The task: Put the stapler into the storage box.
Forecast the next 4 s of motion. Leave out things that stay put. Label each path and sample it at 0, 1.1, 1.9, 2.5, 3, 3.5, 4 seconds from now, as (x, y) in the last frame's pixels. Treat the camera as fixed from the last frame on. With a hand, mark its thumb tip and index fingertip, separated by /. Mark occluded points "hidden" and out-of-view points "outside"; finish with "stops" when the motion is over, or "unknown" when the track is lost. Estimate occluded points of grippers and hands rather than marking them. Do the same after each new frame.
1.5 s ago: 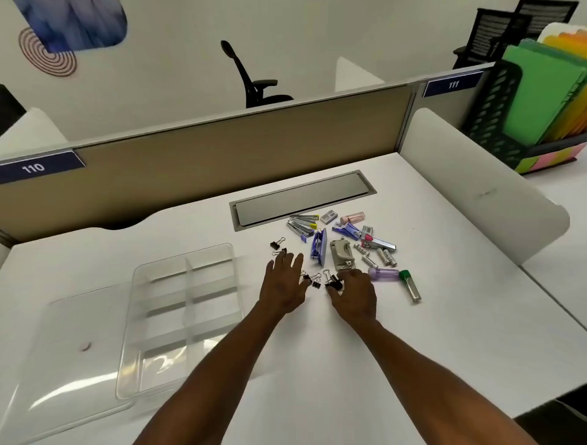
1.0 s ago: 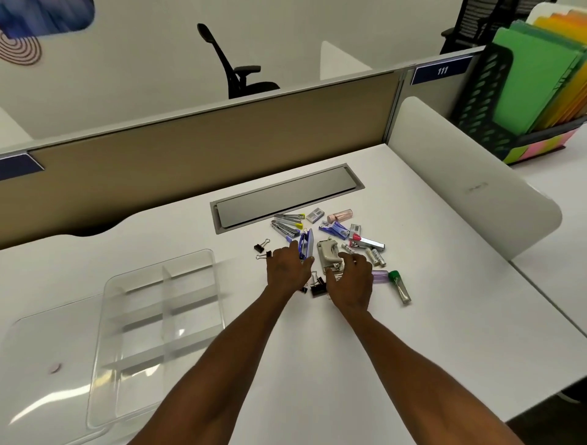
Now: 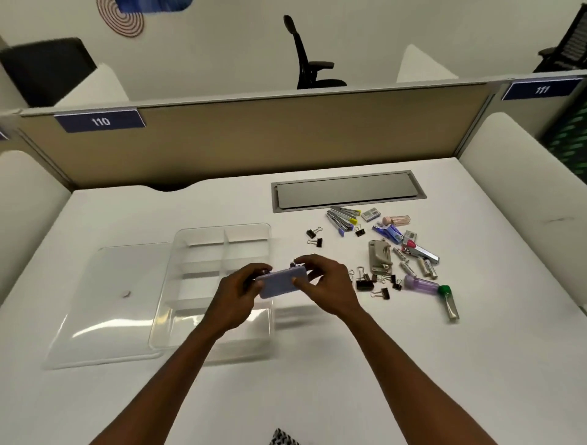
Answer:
blue hole punch: (282, 282) (244, 311) stops
grey hole punch: (380, 256) (380, 256) (378, 251) (379, 253) (334, 244) (250, 313) (249, 319)
left hand: (257, 285)/(268, 272) (229, 315)/(237, 296) (259, 309)/(254, 283) (251, 316)/(245, 292) (247, 312)/(238, 288) (230, 326)/(229, 305) (231, 336)/(230, 318)
right hand: (295, 283)/(293, 261) (261, 312)/(259, 294) (369, 272)/(374, 250) (378, 259)/(385, 255) (343, 250)/(336, 249) (251, 305)/(249, 304) (248, 335)/(247, 309)

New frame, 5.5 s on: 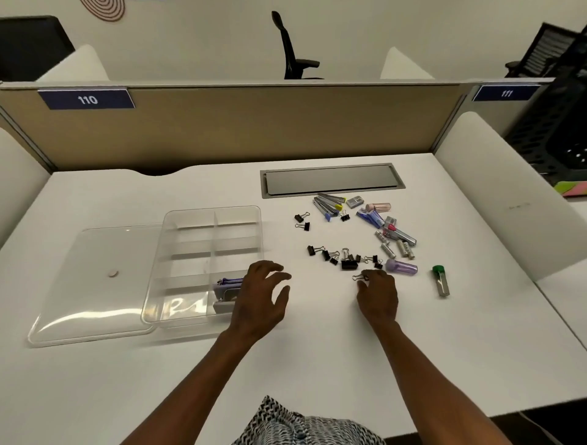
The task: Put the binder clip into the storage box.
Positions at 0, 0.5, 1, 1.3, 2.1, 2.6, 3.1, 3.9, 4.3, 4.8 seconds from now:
translucent purple tube: (402, 267) (402, 267) (397, 269) (401, 271) (367, 266) (281, 255) (191, 256) (189, 272) (192, 252) (194, 254)
large black binder clip: (349, 264) (349, 264) (354, 263) (352, 264) (323, 258) (225, 283) (188, 300) (194, 308) stops
small black binder clip: (361, 277) (393, 284) hidden hidden hidden (300, 286) (195, 286) hidden hidden hidden
left hand: (287, 287)/(289, 276) (329, 288)/(332, 280) (355, 273)/(354, 256) (354, 271)/(352, 258) (323, 263)/(329, 257) (226, 290)/(225, 281) (189, 305)/(187, 299) (173, 309)/(180, 297) (172, 281)/(169, 267) (192, 284)/(187, 266)
right hand: (363, 283)/(364, 274) (392, 271)/(395, 270) (393, 269)/(397, 269) (396, 266)/(403, 268) (373, 255)/(367, 259) (289, 247)/(282, 253) (201, 250)/(193, 256) (198, 259)/(190, 260) (186, 242)/(188, 239) (190, 257)/(190, 249)

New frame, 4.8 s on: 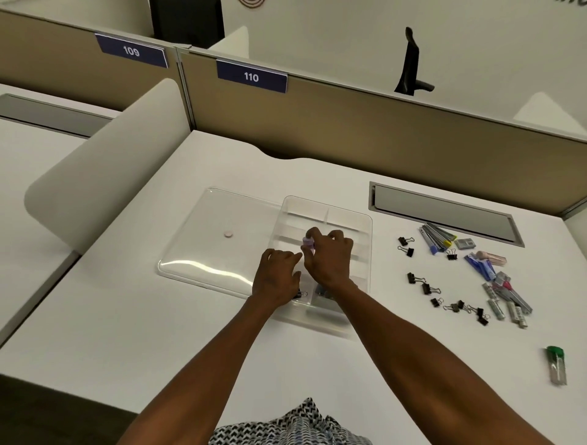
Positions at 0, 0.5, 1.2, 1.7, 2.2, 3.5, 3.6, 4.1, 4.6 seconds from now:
translucent purple tube: (308, 243) (311, 248) (314, 255) stops
bunch of black binder clips: (437, 295) (437, 295) (437, 295) (437, 295) (462, 309) (474, 326) (477, 326) (413, 301) (425, 315)
left hand: (302, 271)/(299, 252) (308, 282)/(309, 251) (312, 274)/(311, 241) (401, 292)/(406, 269) (422, 296)/(427, 278) (417, 303)/(426, 297) (415, 302)/(427, 297) (415, 302)/(423, 298) (414, 300)/(418, 295)
right hand: (307, 246)/(308, 238) (316, 254)/(319, 250) (401, 282)/(404, 269) (434, 311)/(445, 300) (459, 319)/(464, 313) (484, 325)/(483, 315) (488, 318)/(482, 314) (458, 307)/(463, 307) (451, 310)/(440, 305)

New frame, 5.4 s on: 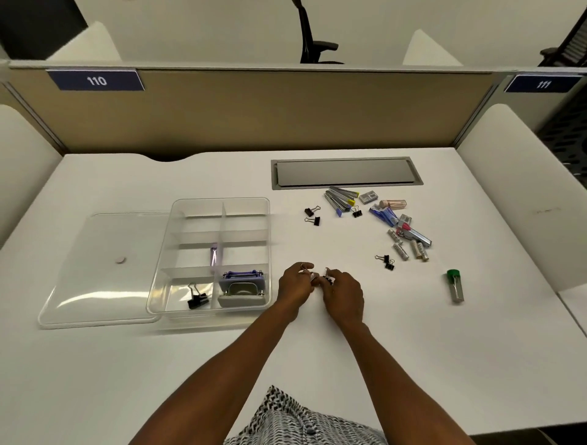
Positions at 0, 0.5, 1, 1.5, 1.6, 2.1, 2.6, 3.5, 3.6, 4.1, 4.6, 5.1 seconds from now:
bunch of black binder clips: (320, 278) (309, 268) (216, 273) (192, 291) stops
small black binder clip: (390, 266) (390, 266) (390, 266) (390, 266) (390, 266) (390, 266) (390, 266) (380, 269) (360, 273) (323, 276) (276, 280) hidden
small black binder clip: (385, 259) (385, 259) (385, 259) (385, 259) (385, 259) (385, 259) (385, 259) (385, 259) (385, 259) (383, 256) (332, 263) (212, 287)
left hand: (310, 275)/(316, 269) (291, 262)/(300, 253) (150, 259)/(187, 252) (138, 261)/(179, 260) (139, 258)/(180, 258) (191, 262)/(206, 255) (306, 251)/(307, 247) (330, 265)/(331, 264) (332, 267)/(335, 264) (333, 279)/(339, 270) (286, 272)/(290, 267) (193, 282)/(204, 281)
right hand: (324, 274)/(329, 271) (304, 258)/(298, 255) (215, 254)/(202, 262) (191, 255)/(183, 265) (192, 254)/(179, 265) (236, 254)/(224, 258) (333, 261)/(332, 259) (368, 266)/(368, 266) (349, 269)/(350, 269) (381, 263)/(383, 253) (335, 263)/(332, 259) (212, 285)/(209, 280)

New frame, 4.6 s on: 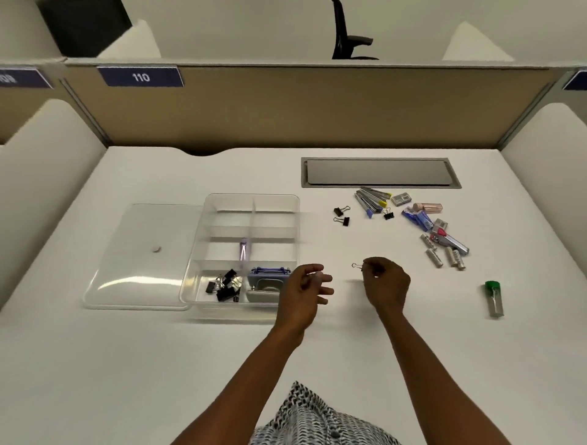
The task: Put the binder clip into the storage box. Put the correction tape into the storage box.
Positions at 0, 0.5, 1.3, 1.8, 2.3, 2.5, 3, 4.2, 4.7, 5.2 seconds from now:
small black binder clip: (363, 267) (243, 282) hidden hidden hidden hidden hidden hidden hidden hidden
red and silver stapler: (452, 241) (452, 241) (452, 241) (452, 241) (452, 241) (447, 240) (449, 226) (233, 204) (241, 212) (238, 225)
left hand: (318, 273)/(321, 268) (227, 275)/(237, 275) (234, 261)/(247, 260) (340, 274)/(340, 263) (369, 279)/(368, 266) (371, 278)/(371, 266) (367, 272)/(366, 260) (218, 222)/(225, 214) (240, 215)/(232, 221) (227, 221)/(236, 224)
right hand: (367, 267)/(364, 262) (244, 280)/(241, 275) (277, 283)/(274, 274) (417, 273)/(417, 266) (461, 260)/(469, 245) (455, 250)/(461, 235) (448, 229)/(451, 227) (284, 292)/(287, 268) (284, 292)/(287, 265) (285, 291)/(288, 263)

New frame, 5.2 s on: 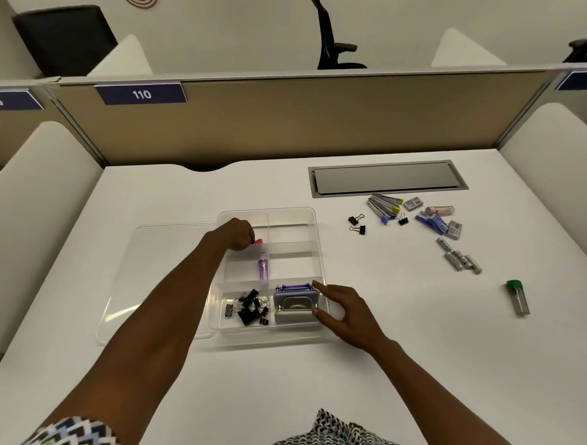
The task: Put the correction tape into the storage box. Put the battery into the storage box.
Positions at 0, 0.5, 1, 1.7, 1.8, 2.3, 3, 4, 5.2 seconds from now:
bunch of silver batteries: (462, 261) (462, 261) (465, 262) (459, 258) (457, 258) (446, 263) (340, 279) (290, 277) (284, 265)
left hand: (245, 239)/(252, 241) (296, 236)/(303, 228) (363, 295)/(372, 289) (355, 294)/(364, 288) (354, 294)/(363, 287) (358, 297)/(368, 292) (349, 287)/(343, 266) (283, 272)/(281, 265) (255, 267)/(260, 259)
right hand: (316, 309)/(317, 279) (370, 290)/(378, 268) (476, 271)/(475, 255) (466, 257)/(470, 260) (461, 256)/(467, 261) (446, 264)/(450, 262) (348, 270)/(334, 264) (291, 285)/(295, 275) (281, 271)/(283, 264)

